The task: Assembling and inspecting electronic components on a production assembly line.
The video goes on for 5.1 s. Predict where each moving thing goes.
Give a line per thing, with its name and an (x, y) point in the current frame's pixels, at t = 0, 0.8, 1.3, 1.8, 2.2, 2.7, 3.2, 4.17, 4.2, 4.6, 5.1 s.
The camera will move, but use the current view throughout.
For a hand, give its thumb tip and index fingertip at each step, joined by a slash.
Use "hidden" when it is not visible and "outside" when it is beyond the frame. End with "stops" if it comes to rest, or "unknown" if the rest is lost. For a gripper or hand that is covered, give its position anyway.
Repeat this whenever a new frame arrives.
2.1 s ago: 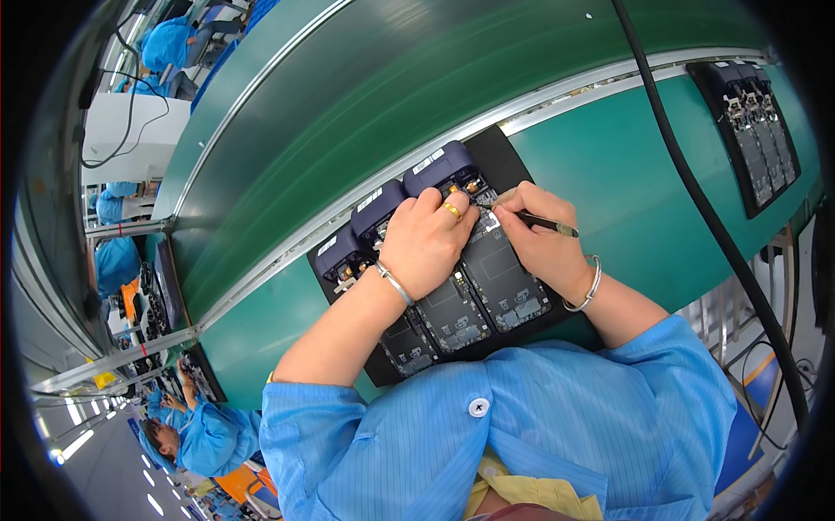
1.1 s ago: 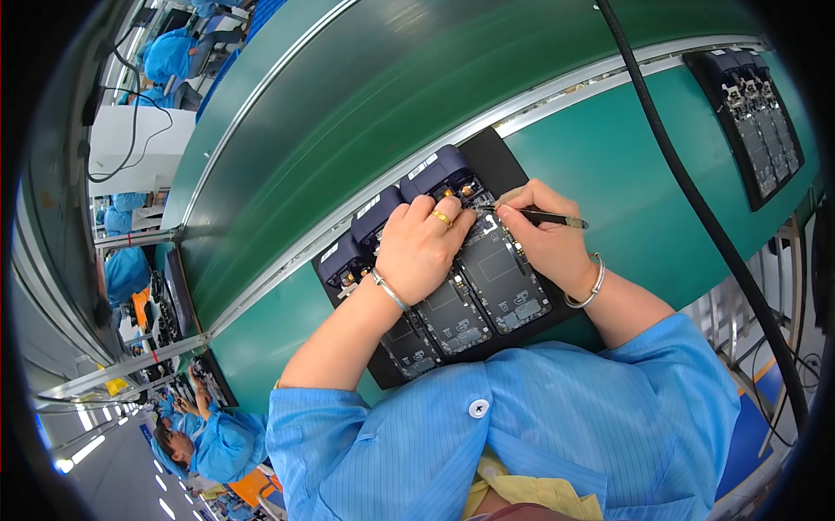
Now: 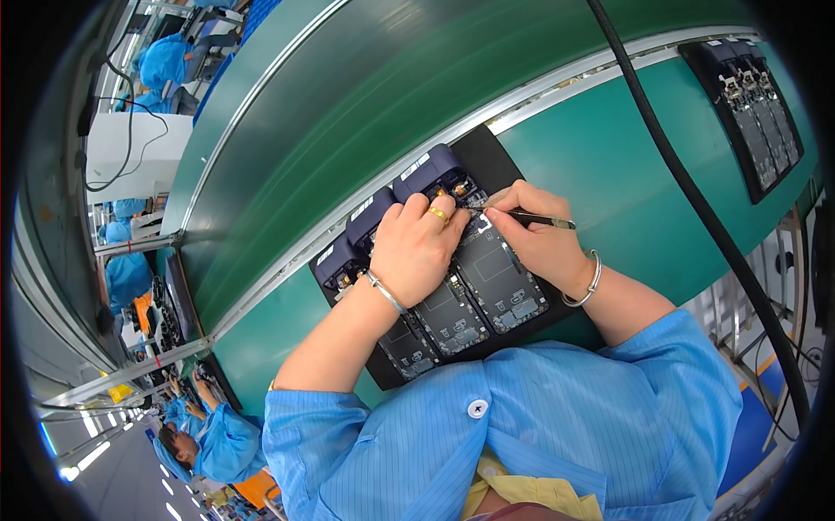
black metal tweezers: (528, 218) (474, 250) (473, 246) (466, 244) (465, 243) (466, 244) (464, 251) (452, 276) (457, 272) (480, 263) (477, 263)
black tray with three devices: (440, 259) (440, 259) (440, 259) (440, 259) (440, 259) (440, 259) (440, 259) (464, 259) (474, 254) (490, 245) (490, 245)
left hand: (448, 233)/(462, 214) (401, 265)/(404, 249) (410, 267)/(415, 248) (408, 265)/(413, 247) (408, 265)/(415, 247) (407, 263)/(411, 249) (410, 261)/(410, 252) (378, 310)/(346, 288) (388, 310)/(355, 285) (421, 288)/(420, 269) (422, 284)/(429, 267)
right hand: (490, 212)/(500, 216) (440, 249)/(450, 251) (437, 244)/(448, 246) (434, 243)/(446, 243) (433, 242)/(444, 243) (432, 242)/(443, 244) (431, 246)/(443, 248) (421, 276)/(429, 276) (424, 274)/(433, 274) (450, 257)/(458, 259) (447, 257)/(457, 260)

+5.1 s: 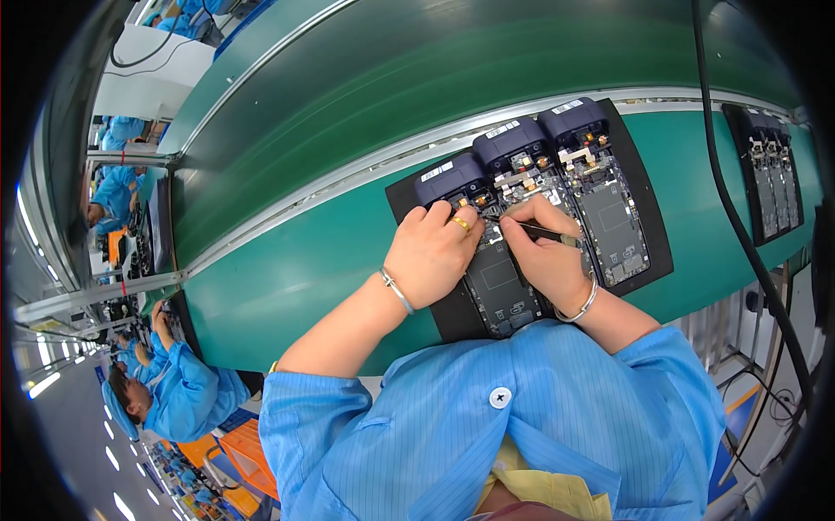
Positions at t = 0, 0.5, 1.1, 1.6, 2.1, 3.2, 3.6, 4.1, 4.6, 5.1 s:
black metal tweezers: (535, 231) (535, 226) (534, 228) (532, 232) (532, 224) hidden hidden hidden (535, 156) (448, 205)
black tray with three devices: (535, 223) (535, 223) (535, 223) (535, 223) (535, 223) (561, 212) (703, 187) (779, 195) (791, 202) (791, 202)
left hand: (466, 243)/(479, 226) (464, 240)/(479, 225) (463, 240)/(479, 225) (470, 241)/(473, 231) (463, 244)/(478, 224) (328, 196)/(301, 186) (329, 198)/(302, 187) (338, 199)/(308, 191) (346, 191)/(313, 184) (438, 188)/(404, 160)
right hand: (506, 218)/(516, 224) (504, 217)/(515, 225) (504, 215)/(515, 225) (502, 221)/(514, 228) (502, 221)/(511, 225) (451, 295)/(435, 277) (629, 183)/(625, 168) (734, 190)/(740, 186) (534, 156)/(532, 145) (437, 204)/(433, 191)

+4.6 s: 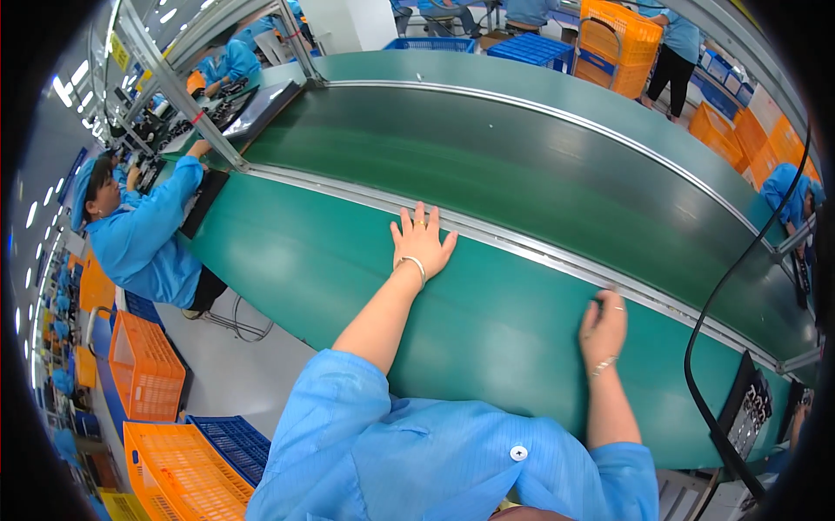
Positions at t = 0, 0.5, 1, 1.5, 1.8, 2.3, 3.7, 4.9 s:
black metal tweezers: (599, 307) (532, 299) (532, 305) (531, 303) (533, 304) (537, 303) (537, 302) (543, 300)
left hand: (452, 234)/(430, 207) (517, 285)/(509, 248) (518, 294)/(525, 253) stops
right hand: (598, 307)/(602, 299) (525, 293)/(529, 283) (523, 292)/(528, 281) (521, 294)/(527, 283) (522, 295)/(528, 283) (527, 291)/(527, 279) (530, 289)/(536, 270) (530, 291)/(533, 273)

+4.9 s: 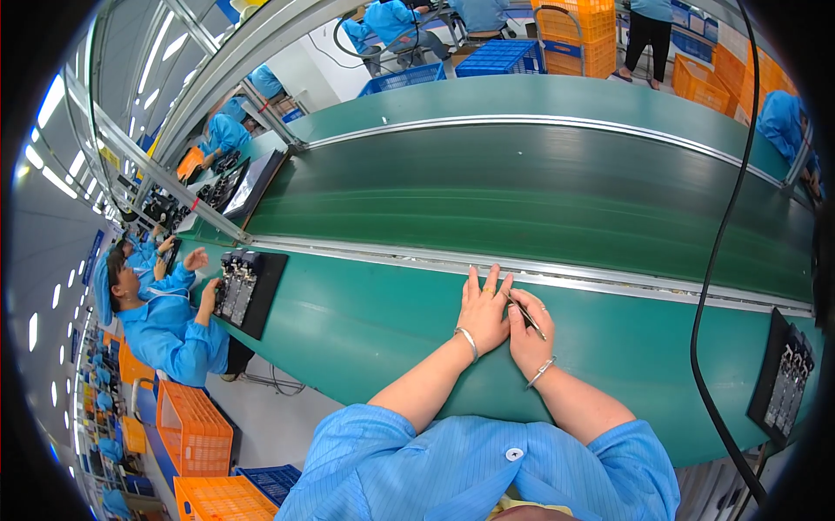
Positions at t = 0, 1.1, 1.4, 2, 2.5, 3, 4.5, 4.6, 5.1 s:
black metal tweezers: (527, 317) (519, 323) (576, 314) (617, 364) (585, 356) (583, 349) (528, 351) (531, 347) (531, 340)
black tray with three devices: (247, 290) (290, 284) (387, 309) (513, 349) stops
left hand: (511, 312)/(508, 276) (326, 315)/(322, 314) (458, 349)/(447, 349) (539, 356)/(548, 351) (529, 343)/(545, 330) (529, 340)/(545, 331) (482, 332)/(496, 319) stops
right hand: (511, 310)/(511, 293) (507, 315)/(513, 310) (556, 297)/(560, 299) (597, 352)/(601, 347) (563, 341)/(570, 342) (562, 335)/(568, 338) (511, 336)/(518, 337) stops

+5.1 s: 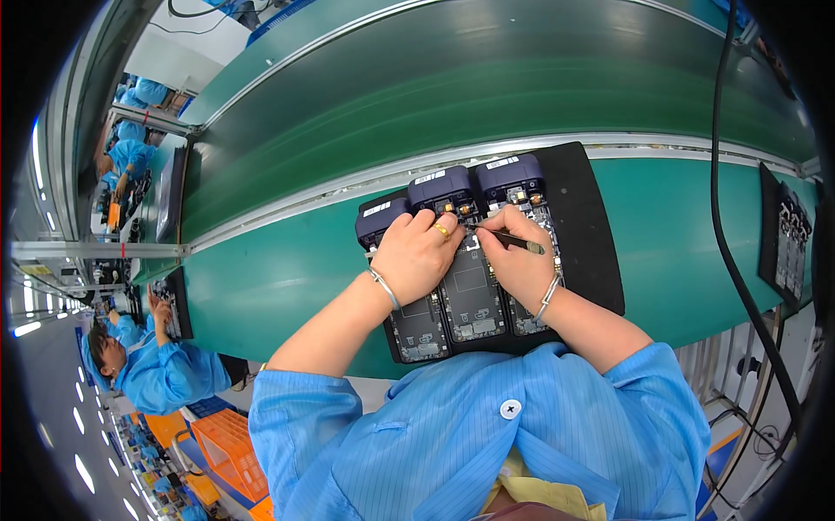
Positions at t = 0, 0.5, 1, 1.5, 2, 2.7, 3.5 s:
black metal tweezers: (508, 238) (509, 236) (505, 239) (503, 244) (540, 239) (514, 261) (509, 255)
left hand: (445, 249)/(459, 230) (451, 242)/(454, 231) (441, 245)/(459, 231) (451, 243)/(456, 232) (378, 253)/(372, 233) (439, 266)/(449, 244) (445, 267)/(457, 249)
right hand: (479, 233)/(490, 231) (480, 230)/(491, 230) (479, 231)/(489, 233) (477, 236)/(486, 236) (501, 232)/(508, 233) (484, 254)/(494, 255) (480, 250)/(491, 250)

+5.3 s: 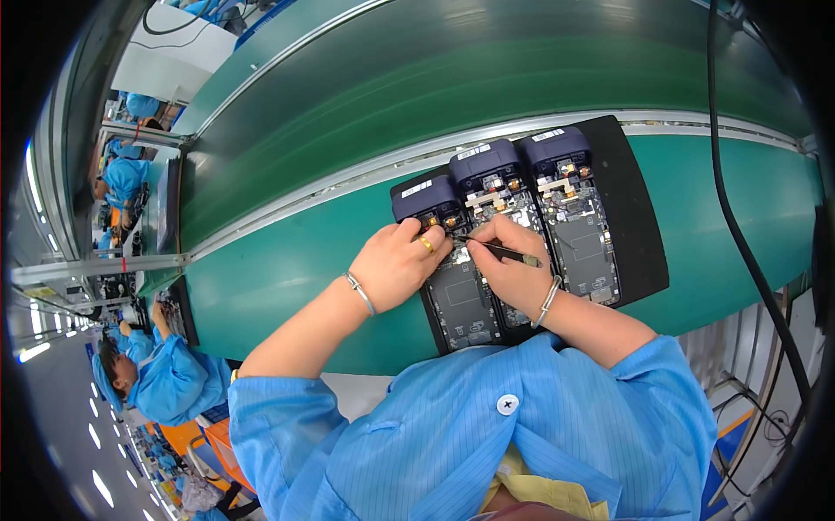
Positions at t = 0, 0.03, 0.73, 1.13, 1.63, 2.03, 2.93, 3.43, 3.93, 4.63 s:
left hand: (433, 260)/(443, 246) (433, 260)/(444, 245) (434, 257)/(446, 244) (431, 260)/(445, 243) (433, 259)/(446, 243) (433, 261)/(446, 239) (427, 261)/(447, 239) (433, 259)/(448, 241) (428, 258)/(449, 241) (370, 259)/(364, 230)

